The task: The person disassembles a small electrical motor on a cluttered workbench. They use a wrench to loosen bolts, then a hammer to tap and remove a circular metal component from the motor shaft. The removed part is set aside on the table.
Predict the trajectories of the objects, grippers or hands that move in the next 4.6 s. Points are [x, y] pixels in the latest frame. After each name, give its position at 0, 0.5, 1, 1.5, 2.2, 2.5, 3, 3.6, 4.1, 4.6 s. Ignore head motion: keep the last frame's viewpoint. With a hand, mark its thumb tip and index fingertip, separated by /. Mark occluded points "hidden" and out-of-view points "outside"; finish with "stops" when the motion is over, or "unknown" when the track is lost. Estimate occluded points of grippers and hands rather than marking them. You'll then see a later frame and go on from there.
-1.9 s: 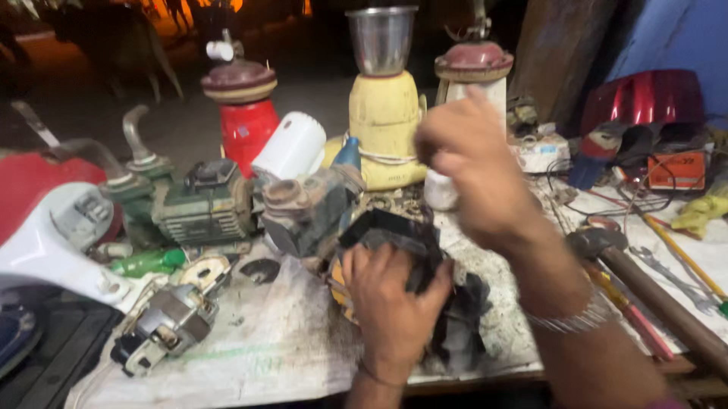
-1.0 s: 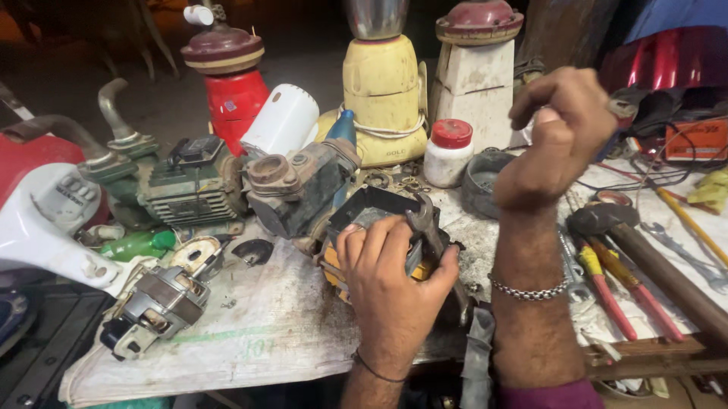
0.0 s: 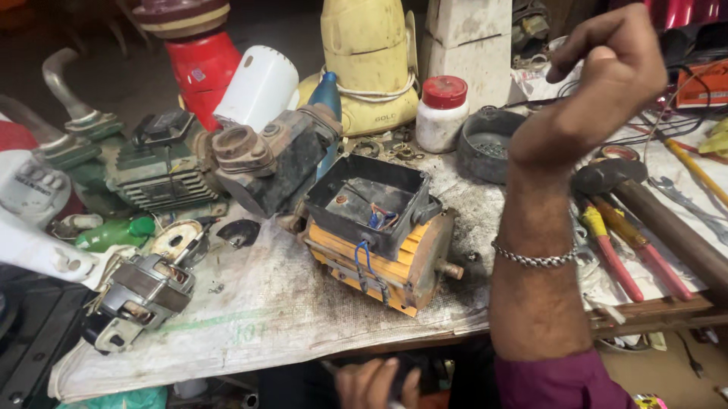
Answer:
rusty open-ended wrench: [336, 373] [228, 354] [260, 238] [268, 237] [249, 249] stops
slim silver ring spanner: [546, 202] [546, 202] [546, 202] [546, 202] [546, 202] [546, 202] [546, 202] [476, 213] [405, 225] [388, 215]
left hand: [413, 374]/[391, 365] [274, 400]/[271, 386] [285, 292]/[288, 268] [284, 296]/[296, 263] [410, 285]/[405, 264] [403, 282]/[404, 262] [400, 269]/[398, 256] [388, 238]/[343, 181] [378, 244]/[345, 173] [368, 238]/[334, 168]
right hand: [608, 52]/[565, 56] [560, 212]/[529, 190] [452, 234]/[462, 222] [444, 240]/[453, 237] [433, 249]/[444, 234] [438, 257]/[451, 244] [556, 206]/[548, 199] [543, 185]/[551, 186] [425, 210]/[417, 204] [407, 203]/[397, 193]

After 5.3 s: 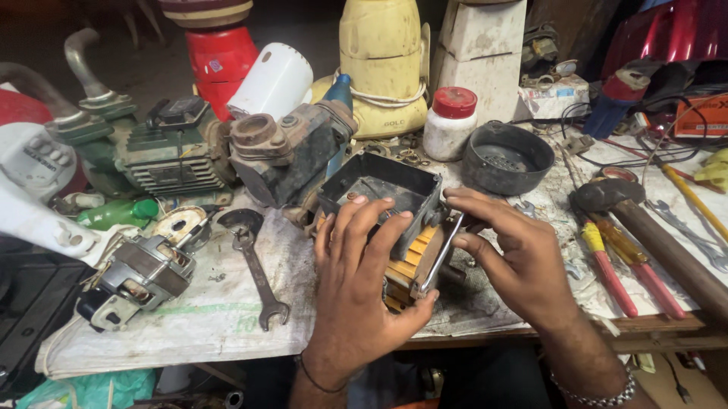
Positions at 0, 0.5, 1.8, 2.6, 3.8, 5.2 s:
slim silver ring spanner: [442, 252] [444, 245] [466, 226] [481, 218] [439, 295] [482, 263]
left hand: [431, 296]/[405, 215] [436, 290]/[411, 208] [451, 276]/[433, 197] [464, 281]/[445, 192] [423, 272]/[433, 195] [446, 292]/[427, 208]
right hand: [455, 241]/[452, 200] [456, 239]/[459, 192] [445, 247]/[467, 193] [451, 243]/[477, 186] [412, 352]/[411, 330] [498, 263]/[497, 238]

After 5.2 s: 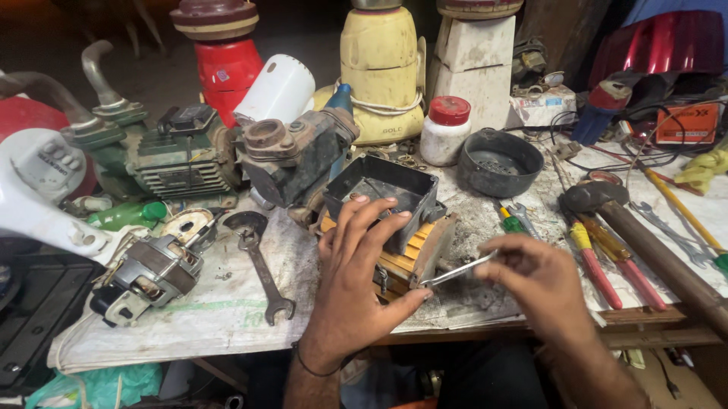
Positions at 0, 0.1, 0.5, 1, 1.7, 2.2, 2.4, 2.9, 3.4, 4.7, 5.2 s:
slim silver ring spanner: [460, 270] [457, 259] [406, 313] [439, 279] [504, 246] [499, 251] [477, 244] [470, 237] [465, 230] [466, 229] [472, 234]
left hand: [424, 299]/[403, 218] [424, 298]/[404, 217] [422, 298]/[404, 216] [419, 304]/[402, 219] [425, 306]/[424, 297] [417, 320]/[424, 298] [419, 313]/[417, 303] [418, 322]/[421, 305] [419, 323]/[428, 299] [438, 315]/[443, 292] [434, 311]/[444, 299]
right hand: [479, 270]/[478, 246] [478, 250]/[478, 224] [418, 363]/[405, 337] [435, 349]/[435, 333] [516, 271]/[509, 244] [517, 262]/[511, 243] [498, 255]/[487, 241] [481, 239]/[469, 235] [470, 225]/[466, 227] [471, 211]/[466, 220] [471, 213]/[452, 219]

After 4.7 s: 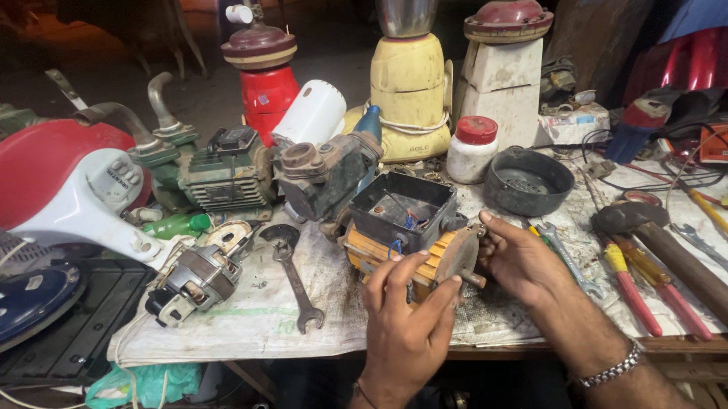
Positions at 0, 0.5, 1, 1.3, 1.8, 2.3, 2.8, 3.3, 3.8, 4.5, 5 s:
slim silver ring spanner: [483, 233] [489, 237] [509, 200] [480, 239] [503, 261] [492, 267] [491, 237] [500, 211] [506, 235] [510, 238] [513, 241]
left hand: [453, 304]/[457, 282] [449, 302]/[458, 290] [454, 302]/[453, 289] [461, 294]/[450, 294] [341, 288]/[333, 275] [268, 292]/[263, 287] [271, 281]/[259, 266] [457, 256]/[431, 217] [436, 253]/[426, 224] stops
right hand: [488, 215]/[484, 224] [488, 217]/[470, 223] [483, 209]/[490, 199] [472, 247]/[476, 231] [515, 288]/[495, 247] [494, 306]/[493, 261] [507, 245]/[496, 230] [518, 199]/[516, 179] [484, 227]/[494, 229] [480, 238]/[486, 237] [481, 244]/[486, 236]

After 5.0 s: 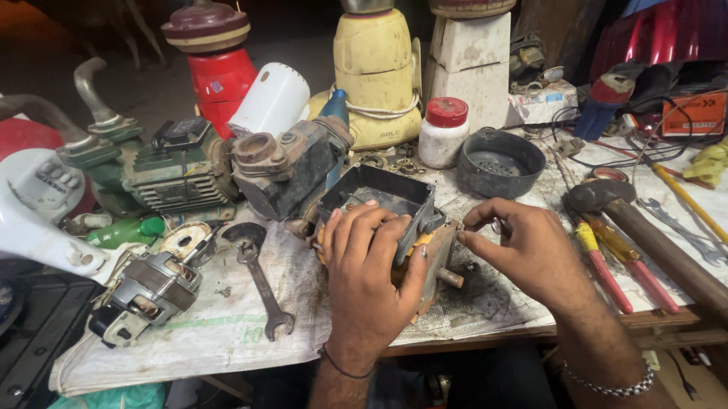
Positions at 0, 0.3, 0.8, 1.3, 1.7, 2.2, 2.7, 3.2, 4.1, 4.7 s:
slim silver ring spanner: [498, 228] [501, 229] [496, 230] [487, 230] [497, 232] [493, 230] [492, 226] [494, 228] [497, 242] [491, 257]
small metal bolt: [458, 227] [459, 226] [456, 223] [452, 223] [450, 221] [450, 222] [450, 221] [451, 223] [456, 246] hidden
left hand: [421, 251]/[405, 221] [420, 251]/[404, 220] [417, 251]/[403, 220] [415, 250]/[401, 218] [414, 248]/[400, 217] [413, 247]/[399, 216] [414, 245]/[400, 216] [413, 246]/[399, 217] [452, 268]/[463, 254] [255, 277]/[254, 265]
right hand: [466, 233]/[470, 224] [466, 232]/[473, 222] [463, 229]/[470, 222] [457, 228]/[464, 226] [457, 231]/[461, 219] [460, 234]/[462, 219] [457, 233]/[462, 216] [459, 232]/[466, 227] [460, 256]/[450, 258] [454, 274]/[467, 266]

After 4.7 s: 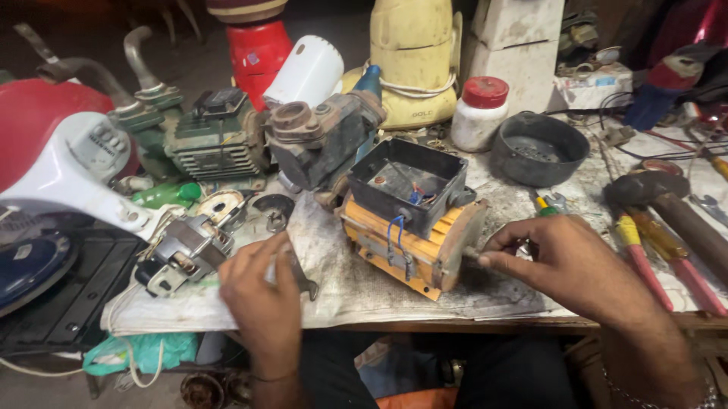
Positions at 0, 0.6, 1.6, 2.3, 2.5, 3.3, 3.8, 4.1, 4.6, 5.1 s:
slim silver ring spanner: [523, 247] [518, 255] [487, 250] [511, 253] [484, 261] [475, 264] [471, 267] [475, 261] [476, 257] [481, 266]
left hand: [283, 247]/[283, 236] [269, 257]/[242, 246] [335, 137]/[262, 124] [314, 118]/[277, 99] [313, 122]/[277, 102] [317, 119]/[274, 97] [428, 199]/[397, 182] [413, 191]/[386, 188] [412, 195]/[393, 191] [426, 200]/[406, 196]
right hand: [483, 261]/[496, 254] [478, 269]/[492, 257] [467, 243]/[456, 248] [509, 225]/[491, 215] [506, 246]/[493, 231] [483, 262]/[486, 255] [488, 265]/[482, 250] [507, 258]/[483, 241] [493, 251]/[490, 204] [505, 261]/[467, 199]

